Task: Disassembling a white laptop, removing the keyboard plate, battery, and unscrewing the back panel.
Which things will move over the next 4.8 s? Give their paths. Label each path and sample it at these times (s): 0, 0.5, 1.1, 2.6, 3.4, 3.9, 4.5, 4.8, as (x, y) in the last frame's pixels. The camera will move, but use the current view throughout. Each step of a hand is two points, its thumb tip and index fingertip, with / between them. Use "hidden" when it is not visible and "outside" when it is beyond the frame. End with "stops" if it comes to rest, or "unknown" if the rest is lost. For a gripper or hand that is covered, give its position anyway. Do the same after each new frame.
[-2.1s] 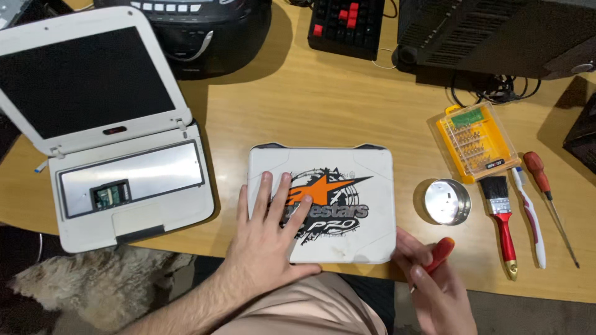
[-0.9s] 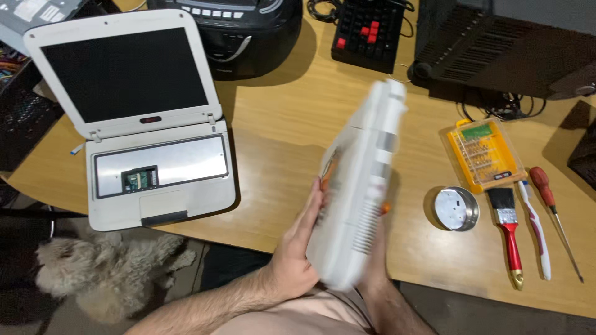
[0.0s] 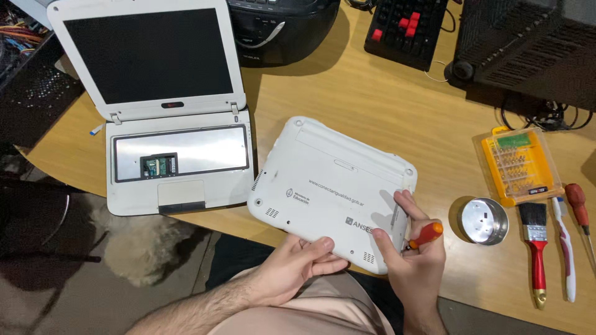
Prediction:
closed white laptop with star sticker: (333, 194) (348, 196) (352, 195) (352, 193) stops
orange and red screwdriver: (424, 237) (437, 238) (393, 238) (428, 225) (438, 229) (402, 203) (388, 202) (390, 202)
left hand: (330, 245)/(339, 224) (325, 259)/(346, 262) (316, 246)/(306, 216) (369, 236)/(360, 176) (373, 240)/(365, 177) stops
right hand: (378, 235)/(401, 231) (391, 238)/(428, 249) (365, 276)/(387, 221) (413, 223)/(421, 235) (424, 230)/(424, 234) (389, 205)/(390, 205) (381, 213)/(378, 208) (381, 213)/(382, 211)

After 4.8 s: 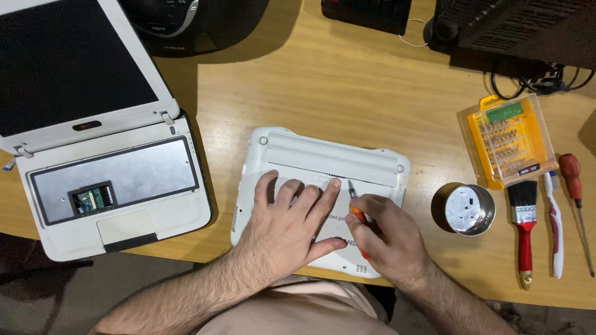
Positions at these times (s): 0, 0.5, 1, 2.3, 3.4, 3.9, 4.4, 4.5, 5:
closed white laptop with star sticker: (320, 202) (324, 207) (323, 217) (319, 221) (319, 221) (319, 221) (319, 221) (319, 221) (311, 235)
orange and red screwdriver: (359, 221) (363, 222) (371, 234) (403, 236) (416, 244) (416, 244) (416, 244) (416, 244) (412, 251)
laptop battery: (332, 158) (336, 164) (347, 144) (347, 132) stops
left hand: (347, 249)/(336, 185) (318, 175)/(325, 157) (318, 146)/(330, 134) (318, 234)/(322, 192) (199, 228)/(207, 231) (201, 197)/(204, 195) (227, 248)/(232, 227) (225, 275)/(232, 252) (306, 261)/(298, 219)
right hand: (355, 221)/(356, 220) (354, 220)/(356, 210) (356, 215)/(357, 231) (405, 242)/(402, 224) (371, 286)/(377, 269) (361, 286)/(364, 285) unknown

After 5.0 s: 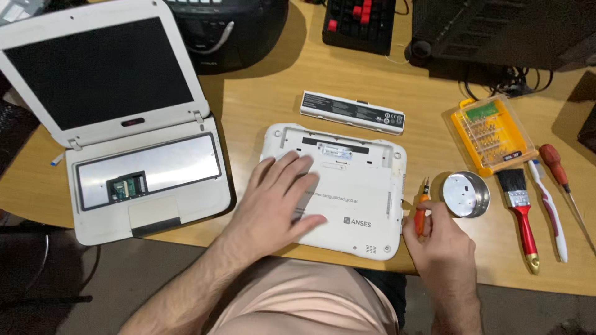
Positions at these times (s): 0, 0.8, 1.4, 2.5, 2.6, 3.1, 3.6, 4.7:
closed white laptop with star sticker: (328, 191) (329, 207) (326, 206) (327, 196) (322, 194) (305, 200) (312, 193) (314, 180)
orange and red screwdriver: (422, 210) (423, 196) (399, 142) (412, 155) (414, 154) (405, 199) (406, 224) (409, 135)
laptop battery: (352, 113) (352, 113) (352, 113) (352, 113) (352, 113) (352, 113) (352, 113) (387, 110)
left hand: (324, 224)/(315, 186) (332, 258)/(317, 181) (343, 253)/(328, 178) (335, 224)/(331, 165) (344, 249)/(337, 183) (351, 300)/(333, 223) (328, 288)/(348, 224) (317, 268)/(331, 214)
right hand: (410, 228)/(421, 215) (398, 209)/(403, 200) (388, 136)/(383, 153) (392, 164)/(397, 163) (396, 161)/(400, 164) (394, 205)/(397, 204) (397, 227)/(396, 227) (397, 151)/(418, 139)

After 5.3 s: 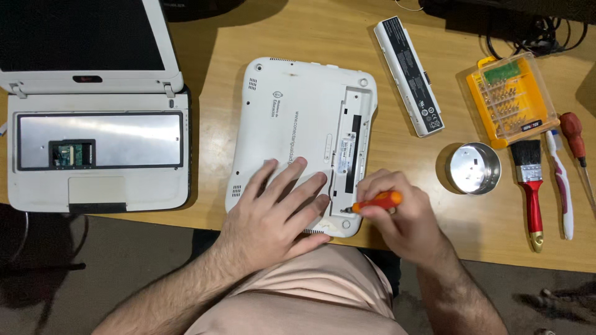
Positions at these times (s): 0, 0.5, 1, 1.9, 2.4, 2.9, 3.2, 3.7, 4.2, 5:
orange and red screwdriver: (375, 202) (375, 205) (371, 206) (372, 204) (374, 205) (366, 205) (362, 204) (361, 210) (362, 205) (365, 212)
right hand: (363, 208)/(372, 199) (354, 212)/(366, 203) (348, 220)/(359, 208) (355, 220)/(363, 207) (354, 221)/(365, 208) (351, 231)/(355, 200) (358, 226)/(365, 198) (360, 226)/(354, 210) (375, 211)/(371, 209) (377, 223)/(366, 219)

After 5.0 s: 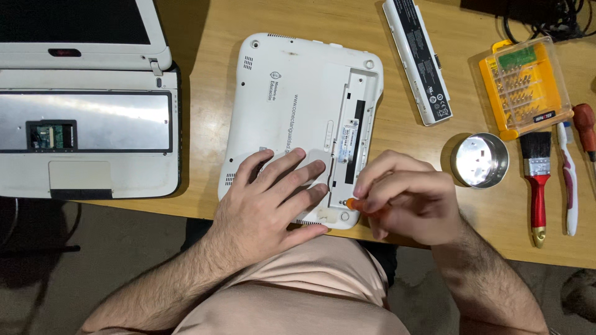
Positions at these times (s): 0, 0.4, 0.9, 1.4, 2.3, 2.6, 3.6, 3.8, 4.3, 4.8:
closed white laptop with star sticker: (301, 131) (299, 131) (301, 131) (299, 120) stops
orange and red screwdriver: (365, 206) (370, 201) hidden hidden hidden (348, 187) hidden hidden (362, 172) (392, 151)
left hand: (329, 228)/(319, 194) (328, 229)/(320, 192) (331, 230)/(322, 190) (332, 217)/(321, 179) (332, 217)/(323, 176) (331, 217)/(323, 177) (331, 218)/(322, 176) (331, 217)/(322, 177) (324, 205)/(318, 177) (295, 157)/(293, 112)
right hand: (377, 218)/(365, 212) (373, 213)/(363, 206) (347, 203)/(370, 209) (355, 193)/(360, 194) (351, 199)/(368, 195) (337, 210)/(358, 191) (367, 194)/(354, 195) (349, 197)/(357, 183) (355, 185)/(347, 173) (380, 161)/(387, 138)

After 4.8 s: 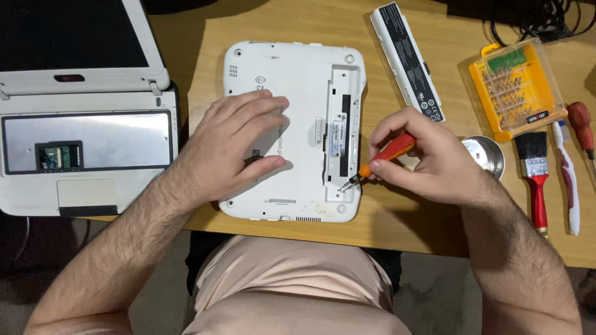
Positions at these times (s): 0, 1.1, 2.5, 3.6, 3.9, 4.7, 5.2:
orange and red screwdriver: (384, 158) (413, 132) (493, 181) (194, 196) (171, 211) (327, 154) (380, 141)
open white laptop without keyboard: (73, 88) (73, 88) (73, 88) (108, 89) (95, 87) (66, 95) (66, 95)
left hand: (289, 167)/(286, 125) (345, 168)/(339, 165) (320, 205)/(293, 207) (164, 220)/(123, 182) (141, 223)/(103, 178) (251, 147)/(237, 112) (332, 141)/(330, 85)
right hand: (373, 168)/(378, 146) (397, 138)/(428, 106) (481, 178)/(486, 187) (201, 207)/(185, 180) (175, 217)/(157, 197) (320, 172)/(318, 163) (376, 146)/(356, 156)

